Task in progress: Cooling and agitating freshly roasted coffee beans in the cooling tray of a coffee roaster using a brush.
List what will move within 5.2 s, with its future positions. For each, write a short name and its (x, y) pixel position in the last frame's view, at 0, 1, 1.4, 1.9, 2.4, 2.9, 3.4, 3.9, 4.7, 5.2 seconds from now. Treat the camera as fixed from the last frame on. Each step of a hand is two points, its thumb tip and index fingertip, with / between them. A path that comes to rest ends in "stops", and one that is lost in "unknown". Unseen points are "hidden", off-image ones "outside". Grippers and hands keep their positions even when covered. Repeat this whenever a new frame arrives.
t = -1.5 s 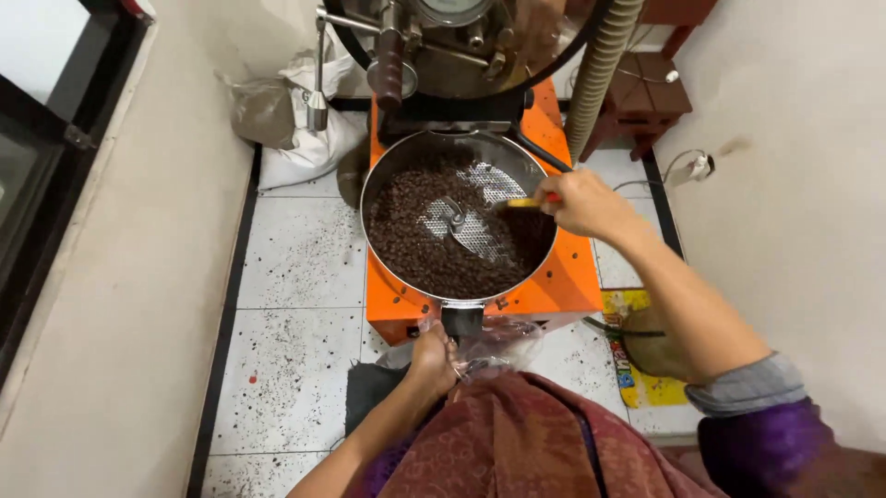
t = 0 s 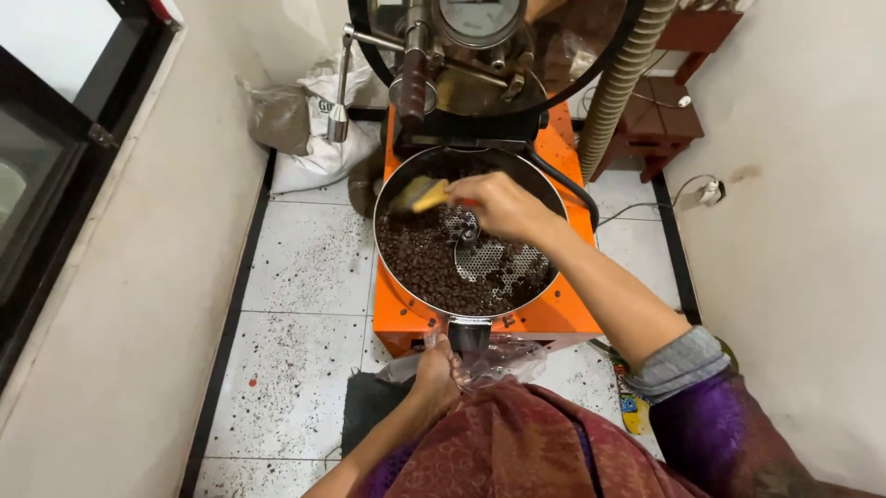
yellow paintbrush with red handle tip: (431, 198) (543, 235) (511, 277) (468, 240) (510, 276) (515, 175) (507, 201) (500, 275) (514, 251) (493, 189)
right hand: (468, 204)/(450, 210) (570, 220)/(566, 221) (530, 260)/(526, 259) (501, 235)/(495, 231) (541, 253)/(534, 253) (549, 192)/(539, 186) (536, 209)/(528, 205) (520, 256)/(515, 259) (549, 234)/(541, 233) (531, 207)/(518, 200)

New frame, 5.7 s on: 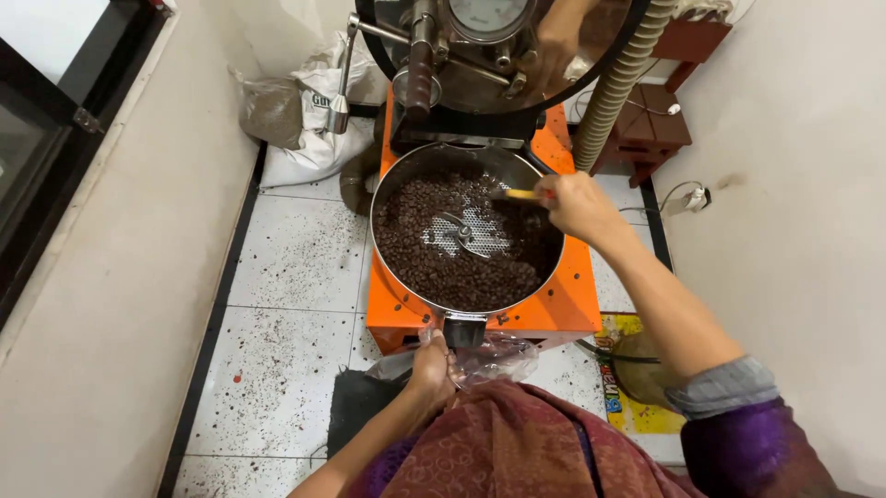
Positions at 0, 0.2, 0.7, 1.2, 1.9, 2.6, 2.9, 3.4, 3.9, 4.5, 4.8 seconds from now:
yellow paintbrush with red handle tip: (519, 196) (538, 222) (497, 277) (431, 232) (532, 208) (519, 209) (528, 261) (452, 223) (453, 265) (528, 195) (497, 179)
right hand: (543, 204)/(541, 207) (561, 217)/(557, 220) (517, 255)/(509, 256) (459, 228)/(456, 222) (569, 206)/(562, 202) (543, 212)/(536, 212) (547, 244)/(540, 248) (497, 209)/(490, 206) (479, 245)/(473, 246) (559, 201)/(551, 193) (527, 194)/(518, 184)

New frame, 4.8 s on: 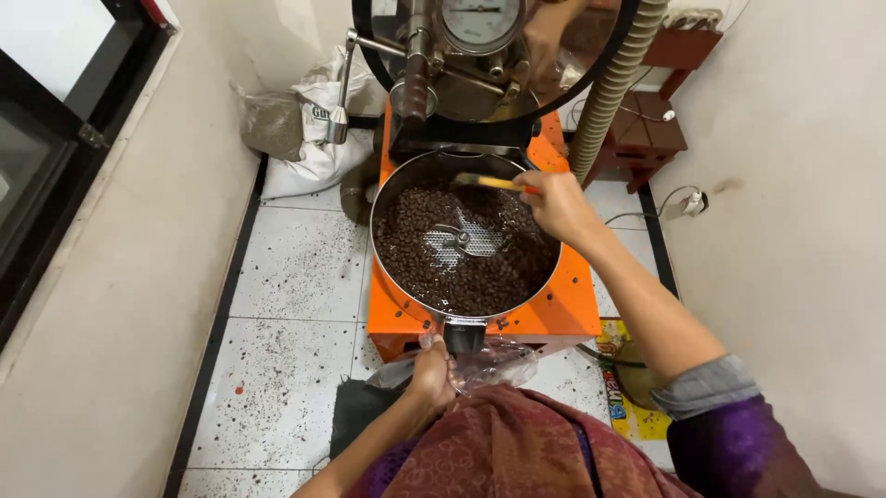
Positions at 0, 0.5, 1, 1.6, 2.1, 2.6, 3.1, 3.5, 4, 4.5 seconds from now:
yellow paintbrush with red handle tip: (493, 183) (532, 231) (465, 271) (498, 278) (484, 182) (461, 190) (532, 244) (457, 253) (461, 277) (535, 237)
right hand: (523, 197)/(514, 188) (557, 230)/(550, 226) (502, 248)/(492, 247) (525, 254)/(520, 258) (522, 201)/(508, 189) (512, 198)/(491, 199) (546, 222)/(539, 224) (494, 225)/(487, 229) (489, 254)/(487, 260) (562, 227)/(553, 225)

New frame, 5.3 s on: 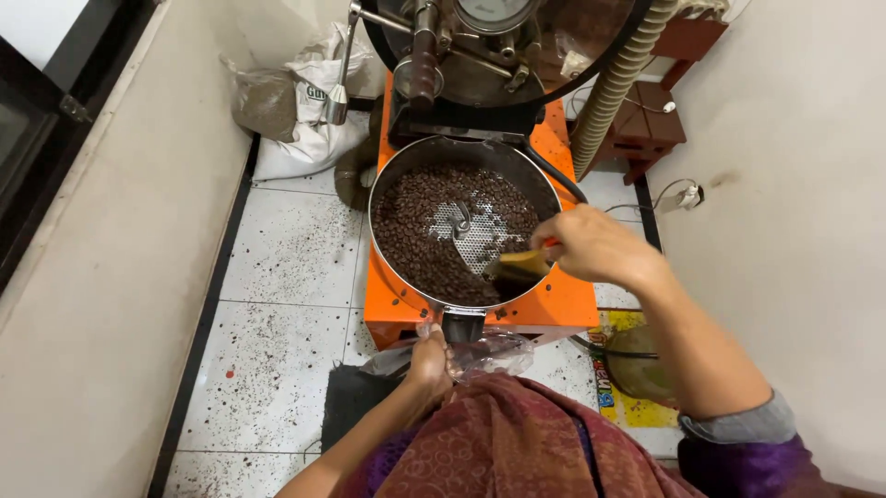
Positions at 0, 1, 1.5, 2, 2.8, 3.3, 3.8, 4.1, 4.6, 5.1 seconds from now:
yellow paintbrush with red handle tip: (522, 263) (499, 279) (485, 180) (494, 188) (484, 255) (474, 275) (464, 185) (446, 186) (513, 194) (510, 259)
right hand: (546, 251)/(542, 257) (517, 262)/(513, 269) (521, 201)/(507, 189) (532, 200)/(520, 196) (517, 231)/(508, 228) (494, 254)/(486, 256) (496, 196)/(487, 186) (482, 198)/(467, 190) (540, 202)/(533, 202) (530, 242)/(525, 247)

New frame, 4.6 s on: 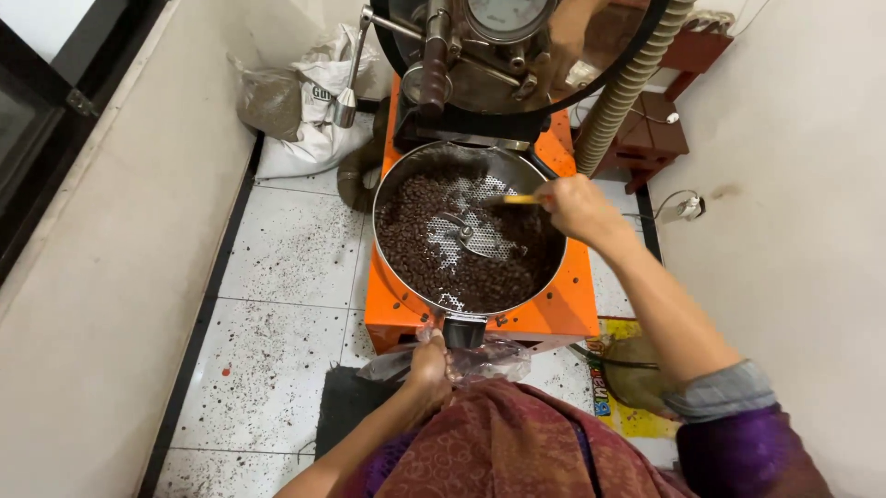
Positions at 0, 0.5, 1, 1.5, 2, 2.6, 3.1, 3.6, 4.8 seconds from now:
yellow paintbrush with red handle tip: (518, 201) (515, 265) (525, 248) (465, 269) (442, 204) (487, 239) (483, 174) (530, 227) (448, 267)
right hand: (545, 209)/(538, 209) (535, 250)/(529, 254) (546, 240)/(541, 237) (498, 256)/(486, 254) (466, 213)/(458, 205) (527, 223)/(518, 221) (516, 194)/(502, 187) (548, 220)/(543, 223) (477, 258)/(471, 254)

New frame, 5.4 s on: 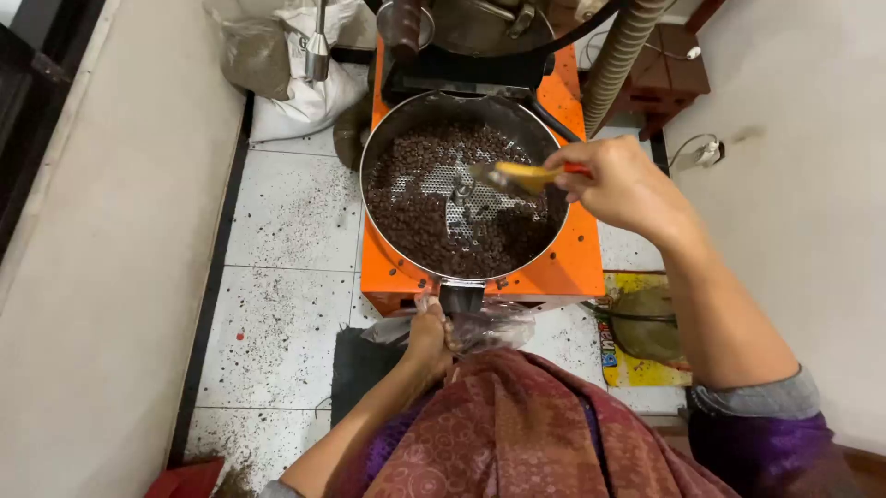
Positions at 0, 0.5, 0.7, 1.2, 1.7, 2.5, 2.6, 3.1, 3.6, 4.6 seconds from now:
yellow paintbrush with red handle tip: (523, 176) (534, 157) (541, 150) (506, 242) (470, 149) (436, 226) (446, 220) (521, 170) (474, 250) (453, 244)
right hand: (558, 180)/(545, 173) (568, 170)/(558, 163) (568, 165)/(558, 163) (532, 229)/(527, 232) (505, 159)/(497, 146) (468, 216)/(457, 210) (487, 208)/(475, 202) (546, 186)/(543, 185) (496, 230)/(487, 238) (485, 229)/(477, 229)

